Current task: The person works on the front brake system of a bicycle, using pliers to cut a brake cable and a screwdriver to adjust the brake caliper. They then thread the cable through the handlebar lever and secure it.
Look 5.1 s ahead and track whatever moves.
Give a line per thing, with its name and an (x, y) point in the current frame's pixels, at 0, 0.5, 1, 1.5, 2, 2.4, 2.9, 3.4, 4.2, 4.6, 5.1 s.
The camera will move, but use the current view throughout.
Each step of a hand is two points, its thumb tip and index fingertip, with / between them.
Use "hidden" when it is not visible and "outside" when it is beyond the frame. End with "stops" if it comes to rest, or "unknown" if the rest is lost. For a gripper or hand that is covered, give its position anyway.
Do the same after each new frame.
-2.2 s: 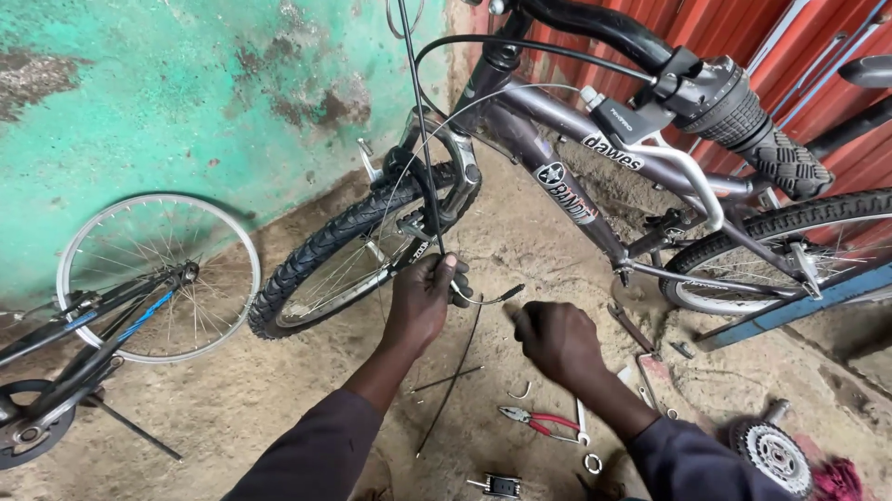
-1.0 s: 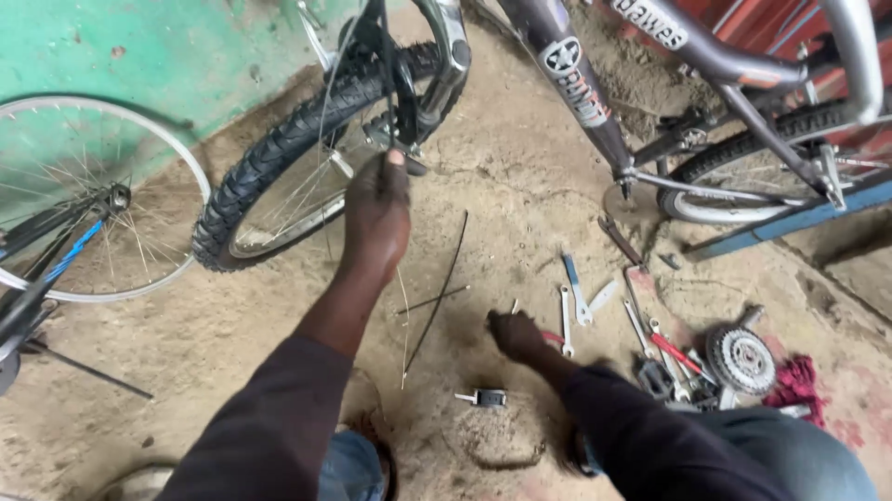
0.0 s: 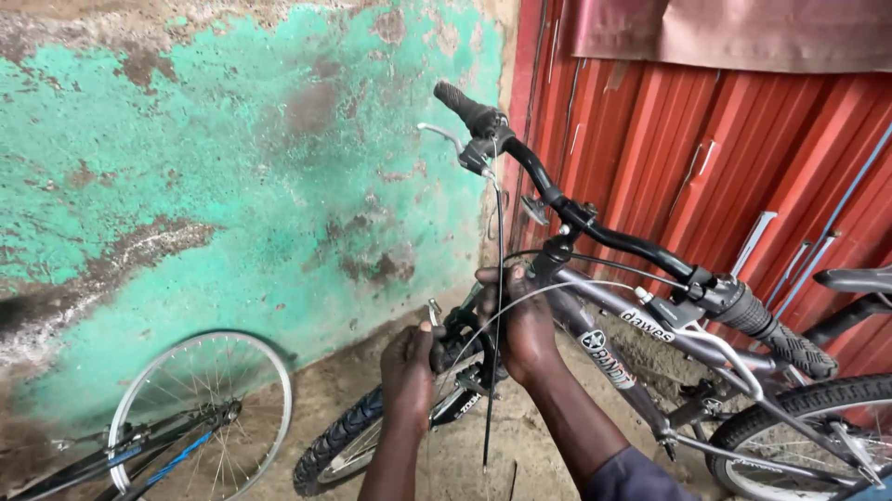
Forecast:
black cable housing: (496, 331) (531, 383) outside (620, 476) (637, 483) (682, 495) (682, 453) (663, 427) (647, 462) (637, 474) (663, 443)
thin silver inner brake cable: (495, 188) (502, 257) (506, 292) (499, 311) (527, 357) (530, 355) (484, 327) (490, 327) (498, 341) (504, 352) (497, 348)
left hand: (428, 330)/(441, 330) (459, 338)/(462, 332) (549, 425)/(519, 393) (521, 446)/(490, 447) (550, 432)/(546, 445) (550, 420)/(533, 396) (545, 447)/(541, 442) (552, 467)/(537, 490) (581, 468)/outside (577, 466)/(579, 500) (534, 429)/(549, 442)
right hand: (520, 267)/(481, 277) (522, 355)/(513, 371) outside outside/(617, 484) (579, 460)/(569, 440) (582, 433)/(581, 427) (576, 438)/(586, 446) (565, 458)/(585, 469) (592, 452)/(597, 480) (579, 455)/(582, 482) (578, 445)/(573, 451)

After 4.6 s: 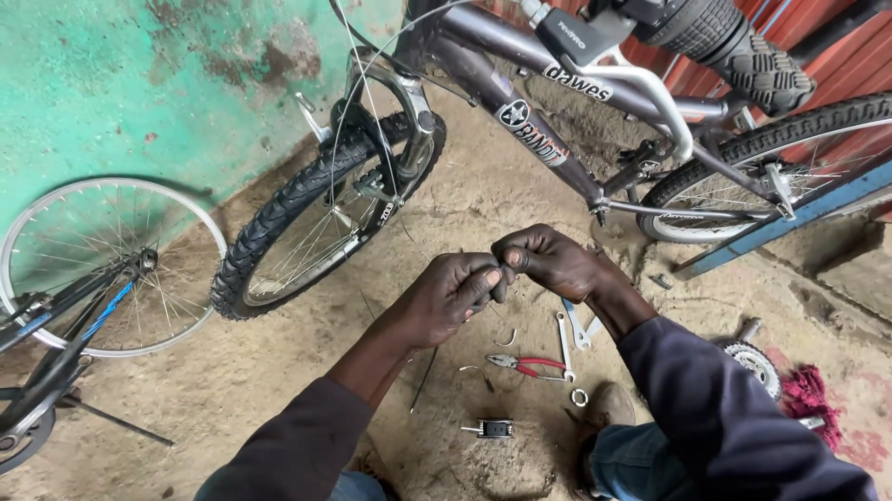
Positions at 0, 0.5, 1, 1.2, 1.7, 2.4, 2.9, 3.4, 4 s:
black cable housing: (564, 260) (590, 223) (582, 223) (588, 234) (587, 243) (459, 207) (490, 157) (458, 197) (479, 179)
thin silver inner brake cable: (386, 153) (389, 152) (390, 150) (392, 150) (390, 149) (360, 110) (374, 109) (348, 72) (364, 36)
left hand: (494, 267)/(497, 300) (448, 239)/(468, 249) (462, 250)/(464, 261) (462, 258)/(459, 256) (461, 255)/(453, 262) (351, 218)/(364, 211) (406, 251)/(415, 243) (341, 208)/(348, 217) (294, 150)/(315, 159)
right hand: (502, 254)/(508, 280) (494, 245)/(490, 253) (483, 252)/(483, 248) (484, 256)/(483, 250) (483, 250)/(484, 250) (552, 219)/(563, 216) (577, 169)/(582, 185) (550, 212)/(538, 209) (555, 179)/(541, 215)

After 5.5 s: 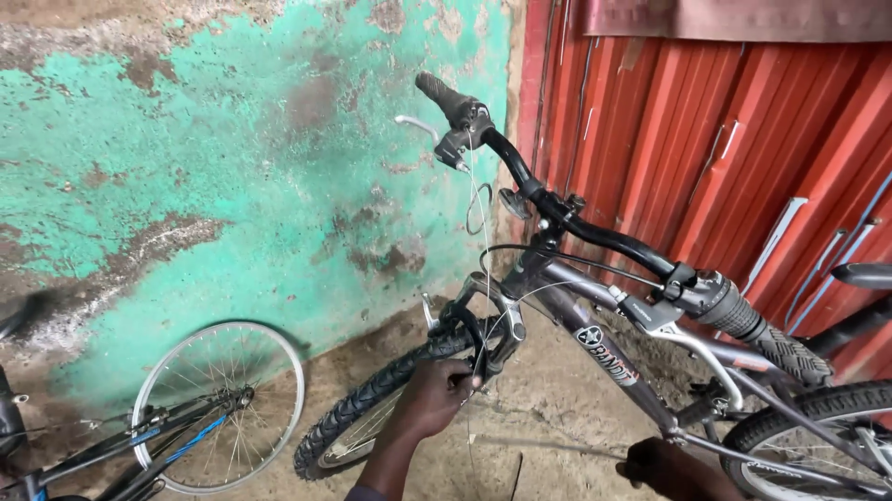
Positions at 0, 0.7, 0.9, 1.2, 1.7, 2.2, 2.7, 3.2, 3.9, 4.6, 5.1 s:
thin silver inner brake cable: (486, 278) (495, 289) (482, 329) (475, 335) (484, 330) (478, 339) (482, 343) (480, 347) (479, 349) (478, 354) (478, 357)
left hand: (473, 385)/(474, 383) (415, 160)/(436, 161) (408, 133)/(450, 120) (436, 124)/(463, 123) (422, 131)/(460, 143) (463, 178)/(472, 188) (463, 181)/(469, 194) (463, 184)/(467, 192) (462, 187)/(469, 195) (462, 182)/(472, 191) (468, 183)/(476, 193)
right hand: (620, 466)/(640, 486) (482, 198)/(492, 183) (478, 189)/(486, 188) (475, 192)/(474, 193) (474, 181)/(475, 191) (472, 185)/(477, 190) (479, 187)/(477, 191) stops

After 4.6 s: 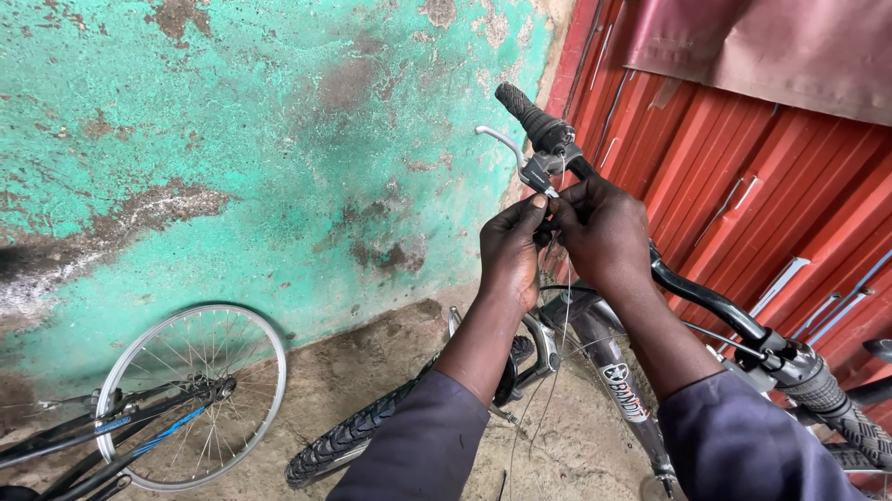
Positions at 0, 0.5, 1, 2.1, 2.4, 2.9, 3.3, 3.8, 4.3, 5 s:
thin silver inner brake cable: (537, 383) (536, 385) (537, 385) (493, 316) (489, 310) (484, 307) (474, 305) (481, 313) (527, 324) (521, 325)
silver brake lever: (509, 142) (509, 142) (509, 142) (523, 137) (530, 129) stops
left hand: (542, 199)/(548, 209) (546, 200)/(550, 211) (536, 207)/(543, 216) (534, 100)/(535, 132) (528, 106)/(530, 140) (529, 148)/(529, 159) (526, 146)/(520, 132) stops
right hand: (562, 207)/(563, 211) (565, 202)/(567, 209) (548, 218)/(551, 224) (519, 209)/(509, 218) (526, 203)/(509, 207) (519, 199)/(502, 203) (526, 195)/(502, 203) (528, 191)/(512, 199) (525, 199)/(516, 205) (531, 194)/(526, 211)

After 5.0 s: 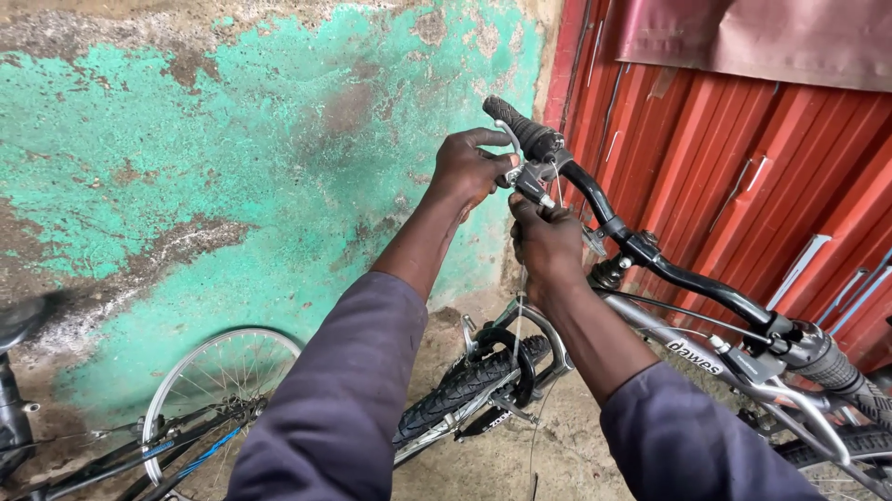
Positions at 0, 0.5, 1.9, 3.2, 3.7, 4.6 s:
thin silver inner brake cable: (519, 327) (500, 318) (575, 449) (527, 415) (482, 458) (457, 438)
silver brake lever: (516, 142) (516, 143) hidden (486, 140) (486, 140) hidden
left hand: (512, 158)/(504, 141) (516, 161)/(509, 144) (564, 429)/(577, 443) (380, 379)/(335, 369) (553, 467)/(571, 447) (578, 456)/(578, 466)
right hand: (516, 201)/(513, 217) (490, 203)/(502, 209) (582, 458)/(578, 478) (637, 436)/(631, 440) (601, 459)/(595, 456) (597, 464)/(582, 470)

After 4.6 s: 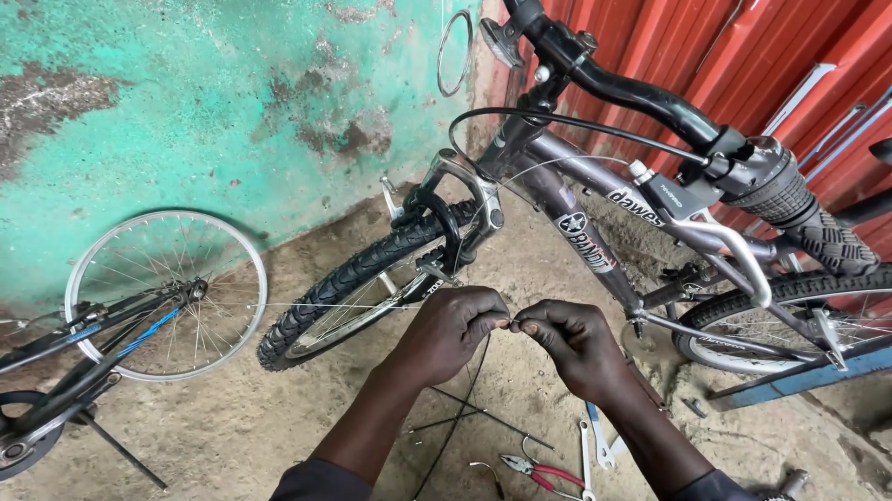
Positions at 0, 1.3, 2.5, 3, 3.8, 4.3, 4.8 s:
thin silver inner brake cable: (369, 306) (391, 317) (480, 291) (483, 262) (490, 272) (487, 269) (484, 267)
left hand: (502, 316)/(501, 326) (511, 306)/(504, 321) (501, 319)/(515, 322) (497, 271)/(507, 277) (492, 266)/(499, 265) stops
right hand: (526, 324)/(510, 331) (543, 310)/(542, 312) (544, 315)/(531, 318) (532, 313)/(520, 331) (538, 305)/(531, 327) stops

